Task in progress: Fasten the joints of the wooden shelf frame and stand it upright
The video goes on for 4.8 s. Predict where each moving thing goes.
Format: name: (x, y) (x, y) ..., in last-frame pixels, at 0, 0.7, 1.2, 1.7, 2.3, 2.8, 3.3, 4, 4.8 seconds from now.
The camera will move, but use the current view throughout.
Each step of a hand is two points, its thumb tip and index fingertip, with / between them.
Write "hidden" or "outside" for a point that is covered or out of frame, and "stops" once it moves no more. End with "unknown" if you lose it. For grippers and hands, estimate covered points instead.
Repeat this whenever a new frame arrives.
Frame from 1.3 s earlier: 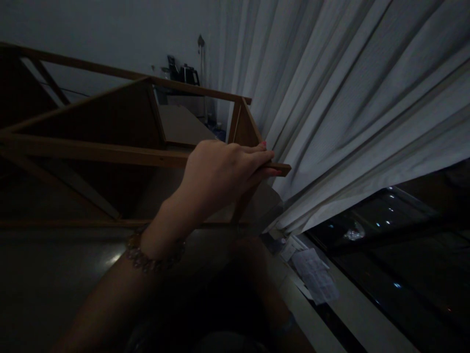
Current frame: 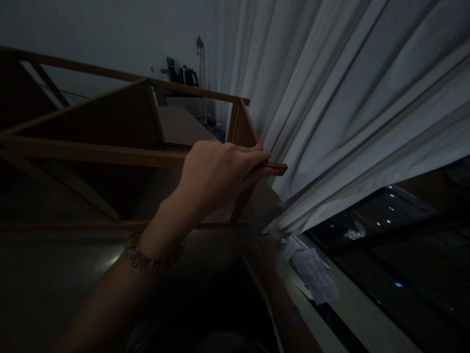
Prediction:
wooden shelf frame: (119, 146) (122, 145) (119, 147) (120, 145) (121, 146) (127, 148) (128, 147) (109, 145) (104, 144)
right hand: (240, 246)/(239, 244) (241, 240)/(233, 251) (233, 244)/(236, 240) (240, 248)/(231, 243) (234, 248)/(232, 248) (230, 250)/(232, 248) (231, 244)/(227, 243) (236, 249)/(232, 247) (293, 221)/(296, 221)

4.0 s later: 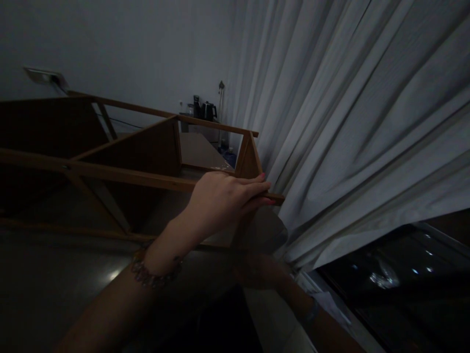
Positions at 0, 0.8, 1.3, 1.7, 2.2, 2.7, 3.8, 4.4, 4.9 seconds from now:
right hand: (234, 278)/(231, 276) (288, 253)/(287, 253) (269, 232)/(266, 230) (269, 226)/(266, 225) (262, 226)/(259, 225) (265, 222)/(262, 222) (268, 222)/(267, 222) (273, 240)/(251, 219) (259, 237)/(264, 234)

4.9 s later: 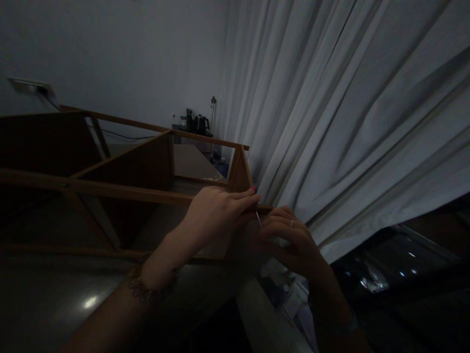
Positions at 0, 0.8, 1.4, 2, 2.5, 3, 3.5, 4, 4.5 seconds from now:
small metal hex key: (258, 220) (256, 214) (257, 217) (276, 225) hidden hidden hidden hidden hidden
left hand: (254, 211)/(257, 199) (254, 210)/(256, 200) (255, 212)/(256, 200) (259, 216)/(257, 200) (260, 219)/(258, 199) (260, 210)/(256, 201) (261, 211)/(259, 198) (261, 212)/(258, 198) (255, 213)/(260, 197)
right hand: (251, 246)/(256, 243) (258, 228)/(249, 226) (260, 236)/(247, 239) (285, 241)/(268, 244) (274, 253)/(261, 255) (273, 266)/(258, 265) (270, 269)/(257, 269) (268, 271)/(258, 272) (266, 271)/(258, 272)

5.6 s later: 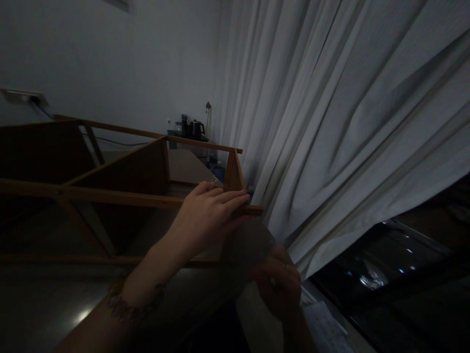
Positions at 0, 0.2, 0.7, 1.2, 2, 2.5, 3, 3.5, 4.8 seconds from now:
left hand: (247, 214)/(249, 199) (246, 217)/(251, 195) (241, 212)/(241, 194) (249, 210)/(237, 210) (249, 209)/(237, 208) (251, 220)/(236, 207) (244, 218)/(249, 195) stops
right hand: (255, 270)/(253, 279) (255, 272)/(251, 280) (262, 254)/(254, 264) (241, 264)/(234, 270) (255, 266)/(243, 262) (270, 259)/(255, 258) (263, 232)/(259, 235) (248, 223)/(246, 226) (252, 218)/(254, 221)

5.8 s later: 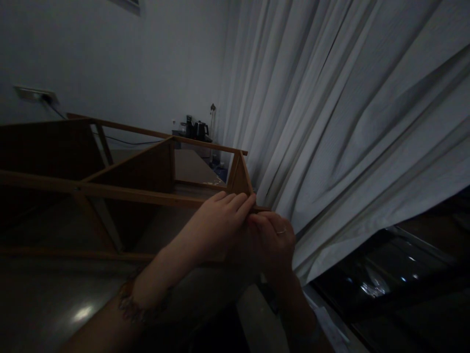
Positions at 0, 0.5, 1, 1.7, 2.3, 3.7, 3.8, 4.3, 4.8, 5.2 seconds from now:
left hand: (243, 221)/(255, 199) (244, 220)/(255, 201) (246, 210)/(253, 173) (250, 218)/(258, 200) (246, 222)/(257, 201) (254, 220)/(260, 202) (254, 217)/(259, 202) (252, 209)/(257, 202) stops
right hand: (251, 219)/(247, 220) (251, 223)/(244, 223) (253, 213)/(238, 200) (255, 216)/(263, 228) (253, 215)/(256, 228) (262, 210)/(267, 207) (261, 211)/(270, 209) (254, 215)/(256, 229) (251, 217)/(252, 229) (250, 217)/(251, 228)

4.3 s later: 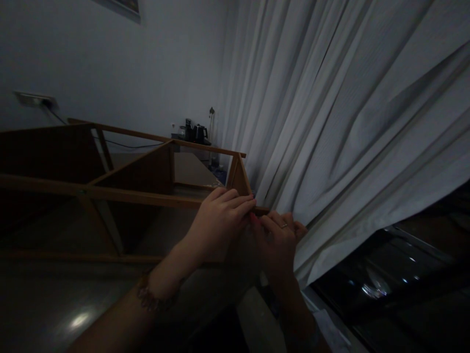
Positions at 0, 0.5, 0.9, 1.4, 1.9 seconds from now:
right hand: (252, 216)/(255, 230) (250, 218)/(251, 229) (249, 218)/(250, 229) (249, 216)/(246, 233) (247, 217)/(248, 234)

